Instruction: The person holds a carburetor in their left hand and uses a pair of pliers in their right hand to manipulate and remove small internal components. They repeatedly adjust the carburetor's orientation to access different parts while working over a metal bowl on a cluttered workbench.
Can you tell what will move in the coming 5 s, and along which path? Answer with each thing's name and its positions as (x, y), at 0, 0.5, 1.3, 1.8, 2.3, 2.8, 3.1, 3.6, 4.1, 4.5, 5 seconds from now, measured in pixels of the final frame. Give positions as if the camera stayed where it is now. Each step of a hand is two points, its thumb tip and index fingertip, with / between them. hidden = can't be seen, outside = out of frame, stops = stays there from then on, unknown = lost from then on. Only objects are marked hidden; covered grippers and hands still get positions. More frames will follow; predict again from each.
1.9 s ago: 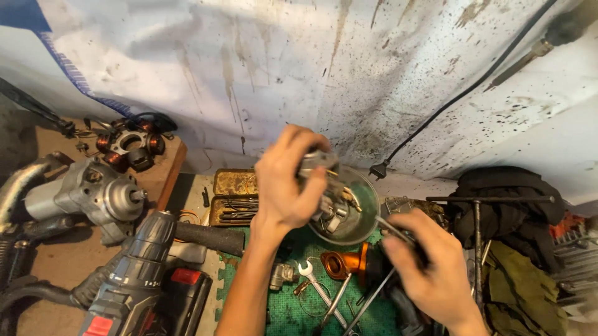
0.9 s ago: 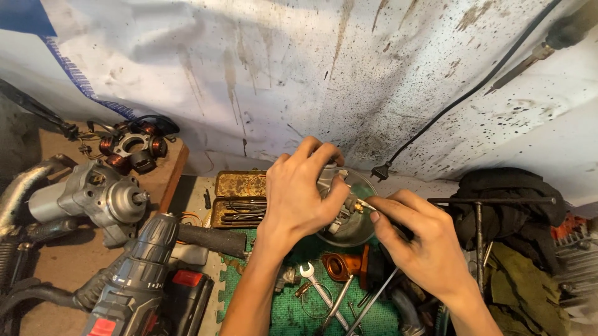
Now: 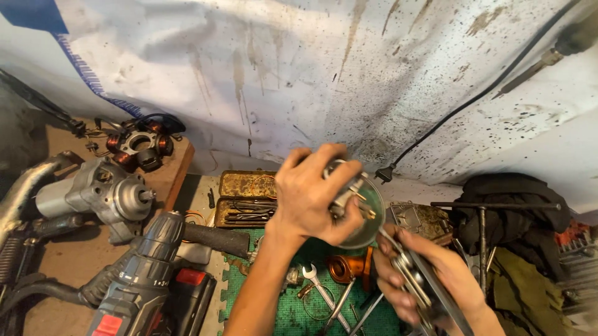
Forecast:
silver carburetor body: (341, 189) (337, 197) (340, 195) (338, 191) (341, 185) (345, 186) (351, 191) stops
black folding multi-tool: (422, 283) (397, 243) (405, 243) (412, 275) (407, 225) (393, 222) (389, 226) (399, 226) (401, 221) stops
left hand: (352, 196)/(356, 166) (346, 188)/(347, 170) (348, 190)/(349, 168) (350, 199)/(352, 165) (348, 194)/(350, 163) (352, 191)/(355, 164) (359, 197)/(361, 171) (364, 197)/(365, 171) (367, 195)/(366, 172) (362, 192)/(363, 169) (360, 193)/(359, 164)
right hand: (407, 230)/(390, 252) (379, 229)/(374, 206) (382, 229)/(374, 204) (390, 220)/(376, 237) (379, 213)/(385, 203) (377, 211)/(381, 203) (382, 219)/(385, 211) (384, 221)/(388, 210) (387, 205)/(393, 206) (386, 210)/(394, 202) (386, 206)/(388, 203)

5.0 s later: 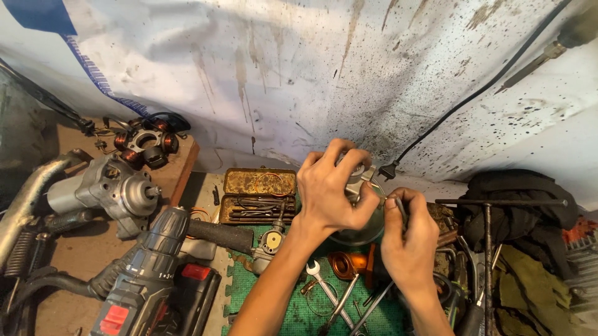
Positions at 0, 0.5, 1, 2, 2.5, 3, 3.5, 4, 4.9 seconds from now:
silver carburetor body: (358, 183) (356, 182) (357, 183) (357, 180) (356, 189) (349, 194) (353, 193) (348, 189) (356, 185)
black folding multi-tool: (403, 216) (403, 216) (400, 217) (393, 207) (392, 211) (402, 229) (400, 235) (409, 272) (397, 233)
left hand: (365, 187)/(364, 158) (365, 189)/(366, 164) (365, 187)/(367, 164) (361, 174)/(361, 153) (364, 175)/(360, 162) (356, 181)/(353, 168) (358, 187)/(357, 170) (353, 203)/(357, 170) (361, 194)/(365, 168)
right hand: (391, 201)/(394, 199) (388, 202)/(395, 198) (387, 207)/(392, 199) (383, 193)/(384, 189) (390, 209)/(386, 207) (387, 213)/(383, 205) (386, 221)/(383, 210) (389, 217)/(375, 220) (380, 215)/(386, 210)

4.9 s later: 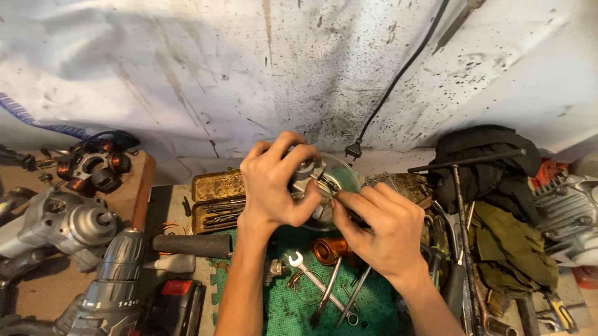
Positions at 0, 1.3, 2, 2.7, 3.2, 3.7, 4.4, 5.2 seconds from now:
silver carburetor body: (306, 176) (307, 177) (306, 177) (317, 181) (306, 183) (302, 180) (259, 172) (292, 294)
black folding multi-tool: (355, 217) (365, 242) (357, 210) (353, 220) (352, 243) (375, 206) (328, 264) (333, 271)
left hand: (314, 184)/(312, 157) (313, 184)/(312, 155) (312, 185)/(312, 158) (320, 187)/(319, 157) (310, 187)/(311, 161) (301, 172)/(298, 148) (232, 152)/(247, 134) (278, 286)/(285, 255)
right hand: (336, 202)/(342, 196) (336, 193)/(336, 193) (329, 204)/(334, 196) (339, 205)/(347, 205) (325, 202)/(334, 200) (347, 198)/(347, 190) (340, 240)/(344, 234) (322, 268)/(327, 230)

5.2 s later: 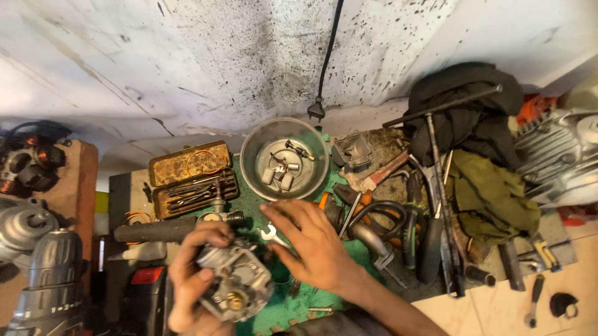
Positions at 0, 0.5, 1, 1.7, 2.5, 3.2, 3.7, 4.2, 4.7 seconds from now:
silver carburetor body: (234, 279) (250, 292) (209, 307) (220, 304) (239, 302) (230, 256) (211, 246) (262, 210) (200, 208)
black folding multi-tool: (290, 242) (294, 246) (316, 249) (298, 257) (301, 250) (288, 252) (298, 251) (314, 240) (291, 225)
left hand: (211, 274)/(224, 238) (222, 292)/(239, 249) (182, 311)/(198, 271) (193, 291)/(212, 262) (217, 285)/(236, 260) (192, 229)/(224, 218) (238, 252)/(185, 216) (235, 248)/(209, 200) (179, 212)/(219, 189)
right hand: (271, 243)/(269, 202) (283, 248)/(275, 231) (322, 206)/(301, 219) (291, 250)/(293, 225) (306, 221)/(287, 238) (279, 231)/(273, 211) (274, 241)/(278, 206) (301, 224)/(306, 191) (258, 224)/(265, 191)

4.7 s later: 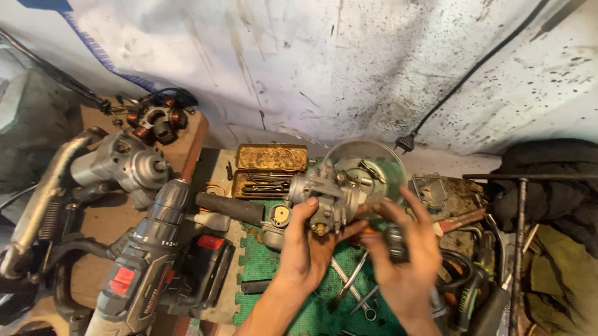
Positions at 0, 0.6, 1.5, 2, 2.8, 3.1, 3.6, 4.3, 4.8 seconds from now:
silver carburetor body: (323, 199) (315, 181) (315, 183) (308, 177) (313, 180) (309, 183) (309, 181) (314, 181) (312, 186)
black folding multi-tool: (396, 243) (383, 273) (374, 279) (383, 309) (374, 263) (360, 288) (366, 270) (376, 272) (367, 275)
left hand: (311, 196)/(339, 189) (343, 232)/(294, 149) (347, 233)/(292, 162) (333, 230)/(285, 151) (339, 234)/(294, 154) (335, 236)/(289, 161) (328, 236)/(290, 148) (335, 238)/(297, 153) (331, 240)/(294, 159)
right hand: (366, 231)/(379, 205) (365, 246)/(368, 223) (366, 248)/(357, 251) (376, 265)/(347, 269) (349, 245)/(351, 229) (350, 252)/(344, 254) (344, 257)/(349, 245) (347, 255)/(353, 250) (341, 259)/(346, 257)

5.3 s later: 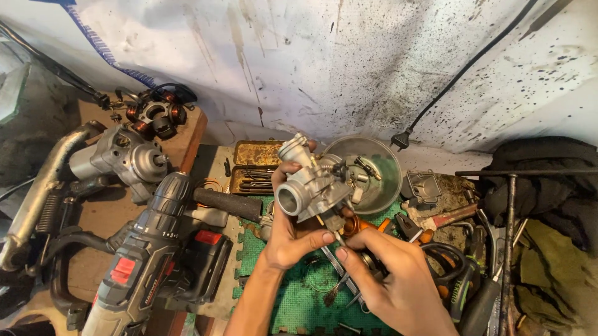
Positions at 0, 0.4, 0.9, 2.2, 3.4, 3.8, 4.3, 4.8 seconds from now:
silver carburetor body: (313, 183) (320, 186) (329, 188) (313, 185) (319, 177) (313, 182) (307, 174) (318, 174)
black folding multi-tool: (370, 264) (376, 266) (373, 262) (378, 292) (370, 268) (380, 292) (377, 259) (379, 258)
left hand: (331, 238)/(296, 164) (341, 239)/(304, 164) (337, 228)/(333, 182) (340, 236)/(293, 167) (343, 229)/(303, 151) (342, 237)/(298, 163) (331, 222)/(285, 143) (340, 227)/(301, 148)
right hand: (345, 254)/(354, 252) (348, 256)/(353, 251) (346, 251)/(352, 239) (361, 242)/(355, 264) (361, 242)/(352, 234) (364, 239)/(357, 265) (355, 241)/(354, 233) (356, 238)/(353, 229)

